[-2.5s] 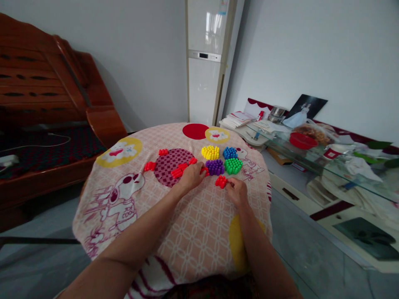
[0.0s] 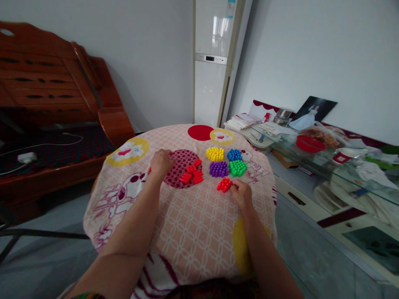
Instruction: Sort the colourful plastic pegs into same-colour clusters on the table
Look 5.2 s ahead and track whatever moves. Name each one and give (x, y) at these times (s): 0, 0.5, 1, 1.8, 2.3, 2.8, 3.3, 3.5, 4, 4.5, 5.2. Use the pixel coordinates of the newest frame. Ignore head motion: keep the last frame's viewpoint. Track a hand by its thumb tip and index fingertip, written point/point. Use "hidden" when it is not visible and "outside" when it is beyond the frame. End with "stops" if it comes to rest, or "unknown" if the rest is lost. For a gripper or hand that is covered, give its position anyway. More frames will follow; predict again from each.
red plastic peg: (190, 169) (190, 169) (190, 169) (190, 169) (190, 169) (189, 167) (215, 178) (222, 186) hidden hidden hidden
red plastic peg: (150, 170) (167, 166) (204, 168) (218, 184) (219, 184) (219, 184) hidden hidden hidden hidden hidden
red plastic peg: (198, 174) (198, 174) (198, 174) (198, 174) (198, 174) (198, 174) (198, 174) (198, 174) (198, 172) (198, 171) (227, 184)
left hand: (173, 159)/(172, 155) (168, 169)/(165, 164) (207, 170)/(207, 168) (218, 179)/(219, 181) (213, 174)/(217, 175) (191, 169)/(190, 168) (211, 176)/(213, 175) (217, 186)/(221, 186) (210, 177)/(211, 176) (199, 173)/(197, 172) (232, 186)/(231, 184)

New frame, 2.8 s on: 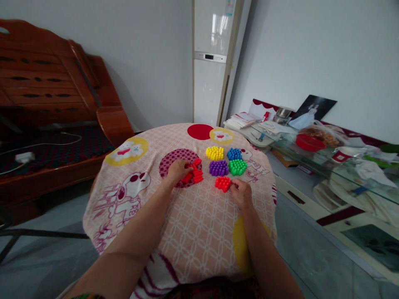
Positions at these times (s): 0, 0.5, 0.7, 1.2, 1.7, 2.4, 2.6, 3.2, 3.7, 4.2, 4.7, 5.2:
red plastic peg: (188, 166) (215, 177) (222, 185) hidden hidden hidden hidden hidden hidden hidden hidden hidden
red plastic peg: (186, 177) (186, 177) (186, 177) (186, 177) (186, 177) (186, 177) (186, 177) (186, 177) (188, 177) (223, 184) hidden hidden
red plastic peg: (198, 173) (198, 173) (198, 173) (197, 171) (197, 170) (226, 183) (231, 185) (227, 185) (227, 185) hidden hidden hidden
left hand: (190, 168)/(189, 168) (210, 175)/(213, 174) (216, 186)/(221, 185) (210, 176)/(210, 175) (199, 173)/(197, 171) (232, 185)/(231, 184) (235, 188)/(232, 187) (226, 181)/(224, 178) (190, 182)/(188, 176) (222, 188)/(226, 184) (233, 192)/(234, 190) (202, 181)/(200, 179)
right hand: (233, 185)/(229, 187) (233, 185)/(228, 186) (233, 186)/(228, 185) (232, 185)/(229, 187) (233, 186)/(228, 187) (237, 184)/(232, 182) stops

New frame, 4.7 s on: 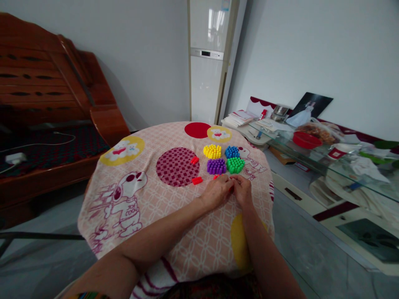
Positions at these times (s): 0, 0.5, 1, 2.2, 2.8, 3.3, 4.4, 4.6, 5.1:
red plastic peg: (195, 160) (195, 160) (195, 160) (196, 162) (198, 165) (207, 176) hidden hidden hidden
red plastic peg: (197, 180) (199, 179) (206, 183) (216, 188) hidden hidden hidden hidden hidden
left hand: (231, 191)/(232, 188) (200, 180)/(197, 177) (204, 181)/(208, 181) (196, 164)/(199, 162) (198, 169)/(202, 164) (205, 176)/(208, 176) (196, 171)/(198, 173) (204, 169)/(207, 168) (230, 192)/(232, 188)
right hand: (233, 180)/(229, 179) (233, 180)/(229, 179) (233, 180)/(229, 179) (233, 181)/(229, 179) (233, 181)/(228, 180) (233, 181)/(228, 180) (232, 180)/(228, 180) (235, 180)/(231, 179) (247, 153)/(247, 150)

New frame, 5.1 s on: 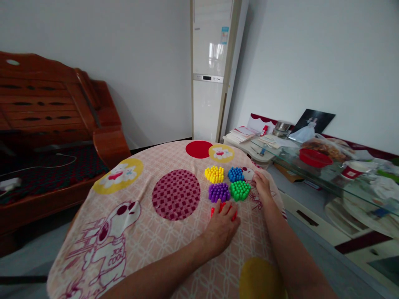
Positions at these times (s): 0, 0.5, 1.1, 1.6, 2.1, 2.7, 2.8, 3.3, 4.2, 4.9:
cluster of yellow pegs: (214, 174) (198, 170) (195, 170) (188, 190) hidden hidden hidden hidden hidden hidden
cluster of blue pegs: (236, 174) (209, 167) (189, 193) (179, 211) hidden hidden hidden hidden hidden hidden
cluster of purple pegs: (219, 193) (196, 193) (180, 212) hidden hidden hidden hidden hidden hidden hidden
cluster of green pegs: (239, 190) (217, 199) (212, 205) (208, 205) (207, 204) (189, 193) (186, 190) (187, 193) hidden hidden
left hand: (236, 225)/(239, 219) (181, 181)/(183, 171) (185, 176)/(186, 168) (184, 173)/(186, 170) (209, 180)/(211, 171) (179, 201)/(181, 177) (172, 195)/(173, 174) (173, 172)/(168, 164) (183, 208)/(190, 192) (176, 217)/(182, 204)
right hand: (253, 175)/(252, 170) (200, 182)/(196, 175) (203, 163)/(203, 161) (204, 185)/(198, 180) (213, 227)/(211, 200) (193, 177)/(187, 173) (196, 168)/(193, 163) (181, 175)/(181, 177) (200, 178)/(196, 177) (212, 179)/(211, 182)

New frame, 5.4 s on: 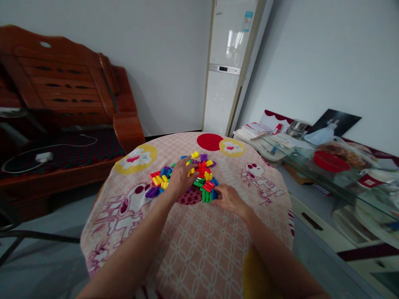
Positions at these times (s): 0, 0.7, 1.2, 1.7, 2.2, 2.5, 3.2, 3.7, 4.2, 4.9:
blue plastic peg: (214, 194) (249, 167) stops
blue plastic peg: hidden (216, 183) (216, 183) (215, 181) (256, 163) (257, 169) (252, 171) stops
left hand: (198, 173)/(198, 167) (211, 176)/(211, 175) (209, 166)/(208, 167) (206, 167)/(205, 167) (207, 168)/(206, 168) (206, 167)/(206, 169) (207, 168)/(206, 169) (203, 165)/(204, 164) stops
right hand: (213, 201)/(212, 196) (249, 168)/(248, 169) (244, 165)/(245, 163) (214, 184)/(215, 184) (256, 163)/(257, 161) (260, 169)/(260, 168) (255, 167)/(251, 174) (253, 164)/(251, 167) (210, 179)/(212, 178) (212, 180)/(213, 179)

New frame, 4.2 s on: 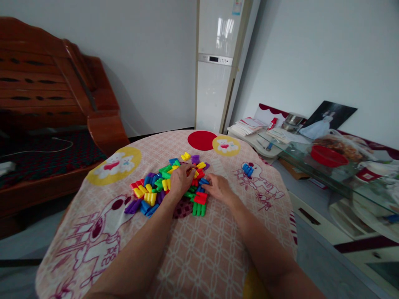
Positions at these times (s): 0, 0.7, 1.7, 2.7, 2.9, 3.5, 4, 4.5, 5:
blue plastic peg: (204, 181) (204, 182) (244, 168) hidden hidden hidden hidden hidden hidden
blue plastic peg: hidden hidden (154, 179) (159, 174) (170, 174) (206, 174) (244, 169) stops
left hand: (194, 170)/(195, 167) (194, 170)/(195, 167) (194, 170)/(195, 167) (164, 178)/(162, 175) (168, 178)/(168, 175) (205, 174)/(205, 170) (181, 165)/(181, 164) (166, 166)/(166, 164) (174, 164)/(176, 157)
right hand: (204, 184)/(205, 183) (206, 184)/(206, 184) (243, 168)/(243, 168) (227, 172)/(226, 174) (227, 172)/(226, 174) (207, 179)/(208, 182) (244, 168)/(243, 168) (249, 170)/(250, 170) (220, 177)/(220, 180)

